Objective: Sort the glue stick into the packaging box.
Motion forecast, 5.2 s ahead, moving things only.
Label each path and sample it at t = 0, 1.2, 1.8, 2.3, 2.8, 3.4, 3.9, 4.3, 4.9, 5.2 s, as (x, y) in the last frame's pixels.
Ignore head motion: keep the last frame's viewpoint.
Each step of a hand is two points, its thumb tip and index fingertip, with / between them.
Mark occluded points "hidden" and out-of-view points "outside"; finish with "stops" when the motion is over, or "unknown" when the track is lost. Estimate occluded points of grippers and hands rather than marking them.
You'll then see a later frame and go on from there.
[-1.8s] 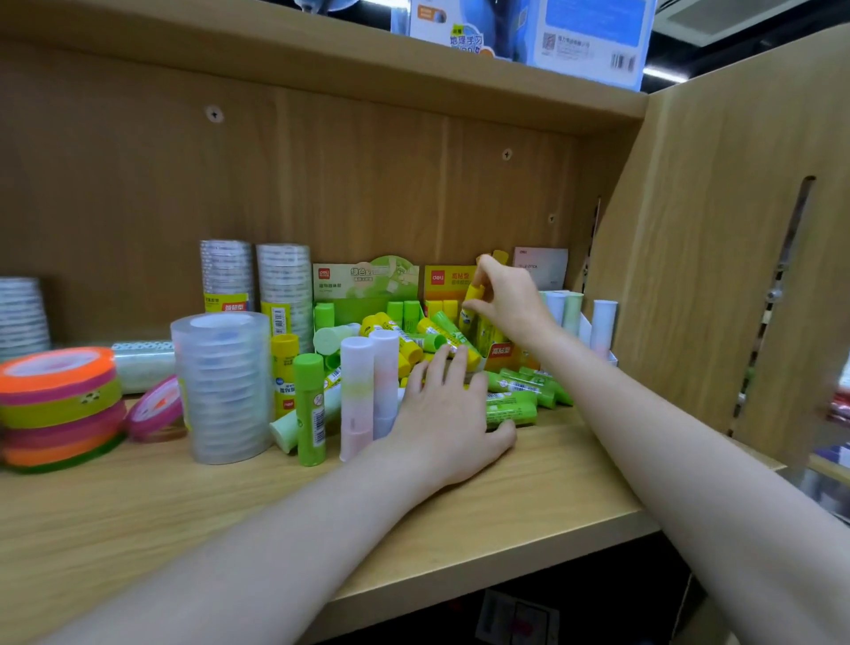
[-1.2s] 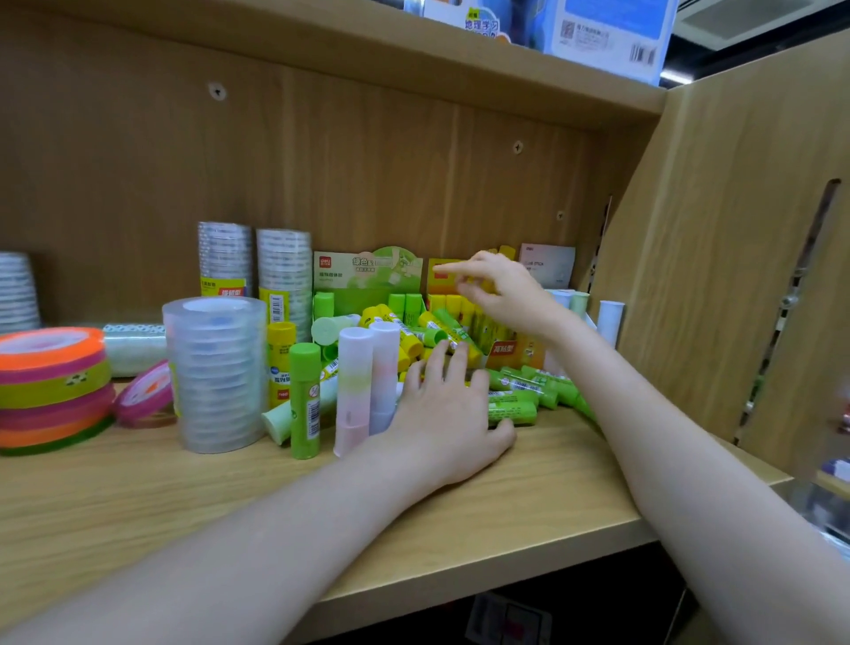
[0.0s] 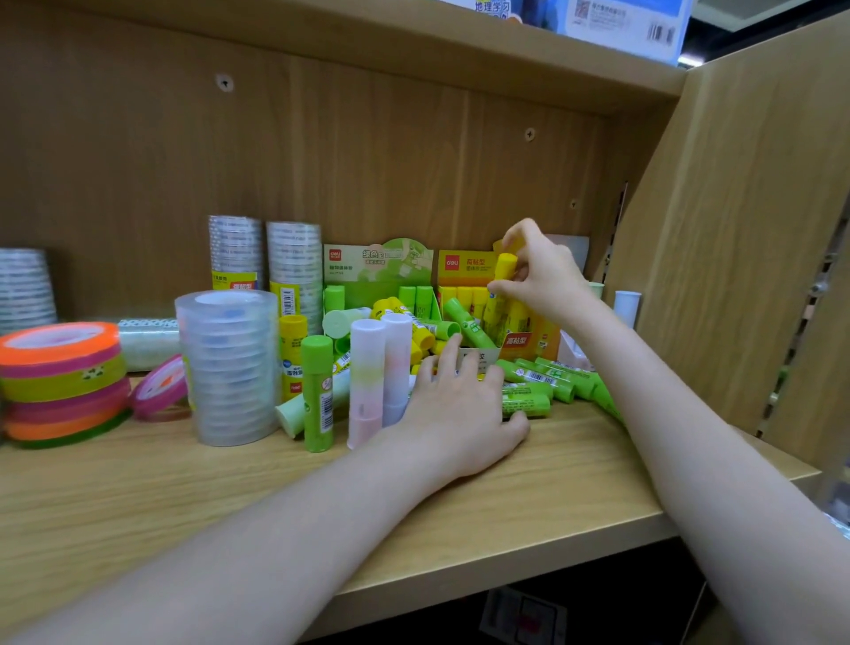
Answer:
green glue stick: (469, 324) (469, 324) (455, 316) (447, 311) (471, 269) (468, 326) stops
yellow glue stick: hidden hidden hidden (463, 381) (463, 381) (463, 381) (463, 381) (455, 372) (521, 269) (496, 285)
left hand: (522, 402)/(496, 363) (520, 400)/(496, 356) (506, 397)/(501, 357) (439, 365)/(443, 340) (372, 312)/(380, 306) (438, 411)/(441, 396) (535, 462)/(539, 390) (522, 419)/(536, 394) (512, 421)/(528, 384) (508, 427)/(524, 386)
right hand: (484, 284)/(500, 253) (446, 299)/(448, 316) (444, 319)/(453, 310) (452, 331)/(468, 328) (453, 291)/(473, 239) (507, 323)/(483, 330) (542, 424)/(522, 398) (473, 380)/(459, 366) (517, 277)/(542, 246) (482, 300)/(497, 275)

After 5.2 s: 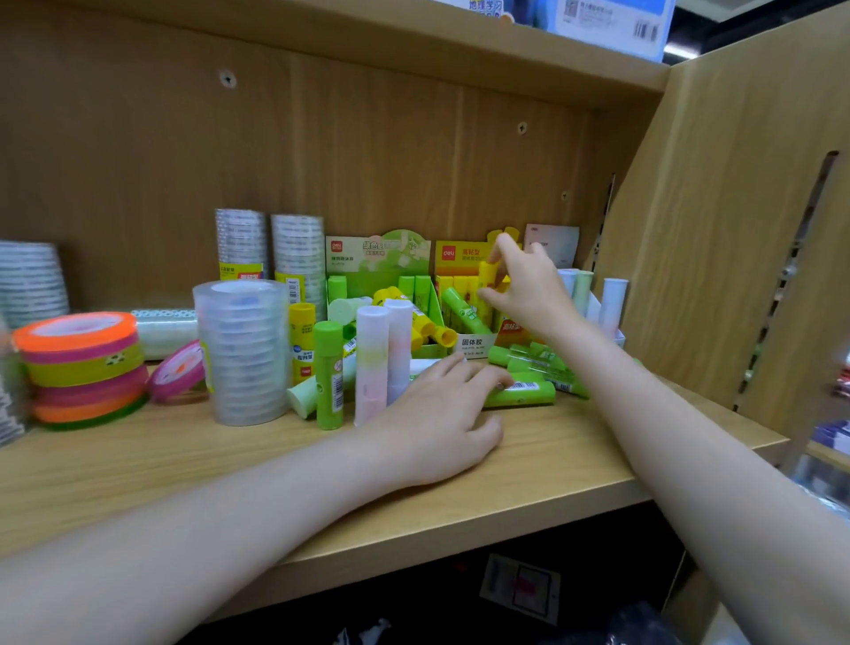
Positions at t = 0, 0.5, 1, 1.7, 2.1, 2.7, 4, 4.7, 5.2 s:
green glue stick: (465, 313) (465, 313) (488, 271) hidden hidden hidden hidden hidden hidden
yellow glue stick: (491, 273) (509, 298) hidden hidden hidden hidden hidden hidden hidden
yellow glue stick: hidden hidden hidden (452, 309) (545, 237) (495, 284) hidden hidden hidden
yellow glue stick: hidden hidden hidden hidden (437, 332) (437, 332) (483, 323) (491, 235) (465, 299)
right hand: (478, 288)/(492, 264) (485, 278)/(490, 277) (474, 264)/(487, 238) (475, 279)/(479, 283) (538, 251)/(539, 238) (477, 280)/(494, 260) (488, 328)/(488, 309) (486, 240)/(477, 196) (451, 286)/(463, 273)

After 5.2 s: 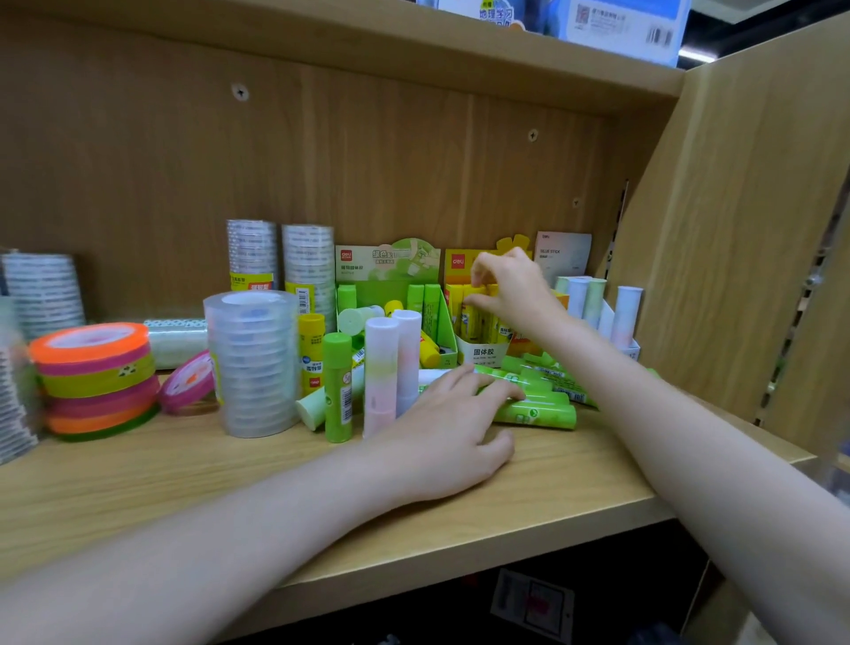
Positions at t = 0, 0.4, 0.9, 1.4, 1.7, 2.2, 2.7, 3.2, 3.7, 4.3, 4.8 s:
yellow glue stick: hidden hidden hidden hidden (433, 335) (494, 274) (499, 284) (483, 313) hidden hidden hidden
yellow glue stick: hidden hidden hidden hidden hidden hidden hidden hidden (428, 339) (491, 280) (491, 318)
left hand: (516, 420)/(531, 377) (514, 420)/(529, 378) (515, 412)/(515, 366) (433, 367)/(423, 323) (422, 362)/(428, 327) (419, 362)/(426, 327) (419, 359)/(425, 328) (419, 359)/(425, 326) (413, 357)/(416, 323) stops
right hand: (461, 295)/(473, 282) (468, 290)/(472, 284) (507, 309)/(485, 310) (423, 338)/(388, 323) (425, 350)/(405, 298) (481, 289)/(492, 256) (481, 286)/(488, 264) (493, 283)/(482, 283) (420, 305)/(420, 306) (501, 260)/(517, 235) (494, 288)/(491, 290)

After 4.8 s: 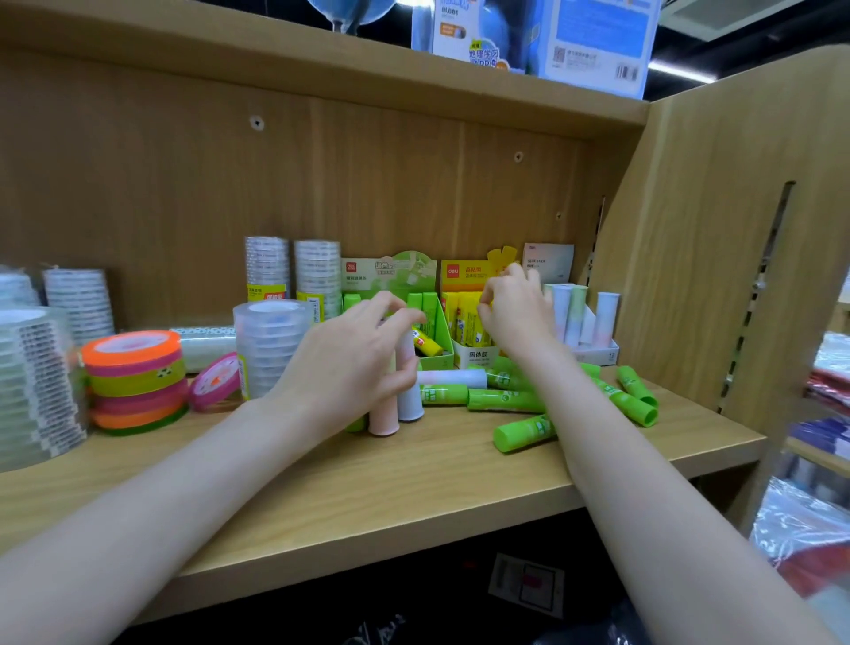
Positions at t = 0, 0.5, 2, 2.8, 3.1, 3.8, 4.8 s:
yellow glue stick: (426, 343) (422, 337) (492, 257) hidden hidden hidden hidden
green glue stick: (529, 432) (529, 432) (529, 432) (450, 283) (422, 319) stops
green glue stick: (440, 395) (440, 395) (440, 395) (440, 395) (440, 395) (440, 395) (487, 296)
right hand: (485, 294)/(483, 297) (418, 335)/(425, 316) (502, 256)/(484, 264) (445, 308)/(452, 259) (420, 317)/(417, 288) (458, 294)/(447, 291) (499, 310)/(494, 309)

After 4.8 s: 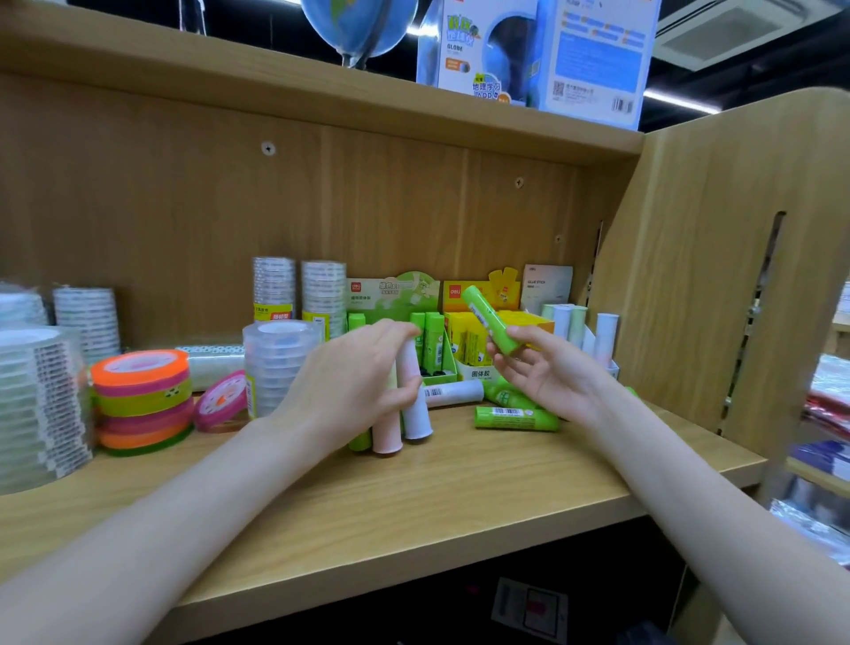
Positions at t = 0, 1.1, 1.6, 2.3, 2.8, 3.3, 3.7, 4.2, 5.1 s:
green glue stick: (491, 319) (435, 343) hidden hidden hidden hidden hidden hidden hidden
green glue stick: (517, 419) (517, 419) (505, 393) (435, 340) (447, 347) hidden hidden hidden hidden
green glue stick: (511, 396) (511, 396) (511, 396) (511, 396) (512, 398) (484, 319) (423, 323) (421, 340) hidden
green glue stick: hidden hidden hidden hidden hidden (563, 410) hidden hidden (527, 425)
right hand: (503, 332)/(497, 331) (447, 320)/(438, 314) (487, 395)/(481, 373) (439, 329)/(448, 320) (496, 407)/(485, 374) (471, 315)/(456, 308) (417, 319)/(425, 291) (414, 323)/(428, 309) (526, 435)/(520, 407)

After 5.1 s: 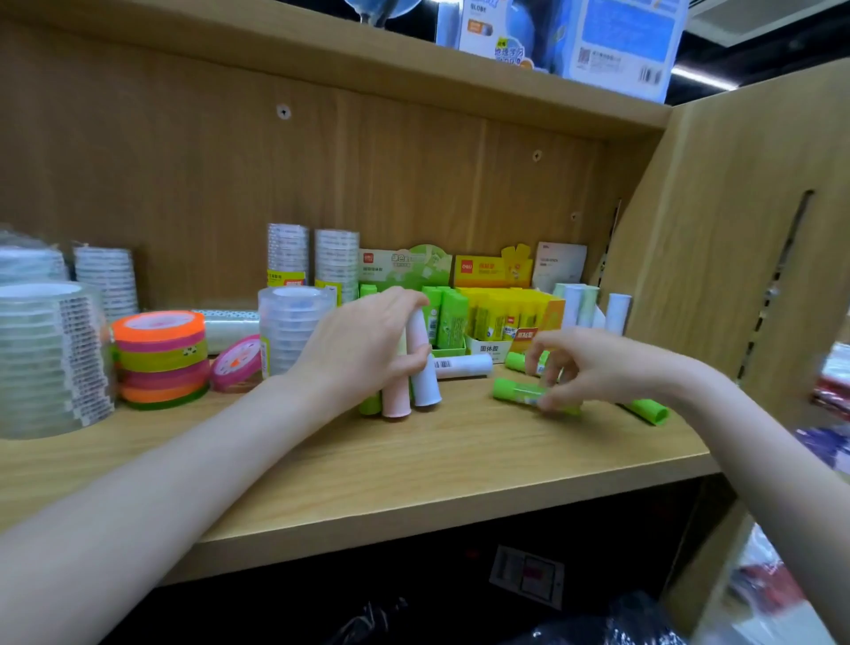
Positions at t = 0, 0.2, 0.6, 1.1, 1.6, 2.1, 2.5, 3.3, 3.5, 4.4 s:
green glue stick: (534, 396) (495, 292) (439, 302) (476, 249) (446, 283) (433, 311) hidden hidden hidden hidden
green glue stick: (535, 366) (535, 366) (535, 366) (535, 366) (535, 366) (535, 366) (535, 366) (501, 298) (445, 298) hidden
green glue stick: hidden hidden hidden hidden hidden hidden hidden (547, 361) (534, 346) (480, 286)
left hand: (432, 338)/(426, 294) (430, 345)/(420, 307) stops
right hand: (532, 406)/(527, 380) (487, 287)/(488, 281) (428, 290)/(446, 274) (462, 235)/(466, 219) (440, 286)/(451, 254) (424, 302)/(439, 287) (510, 279)/(499, 261) (491, 276)/(512, 259) (439, 287)/(444, 266) (474, 278)/(477, 246)

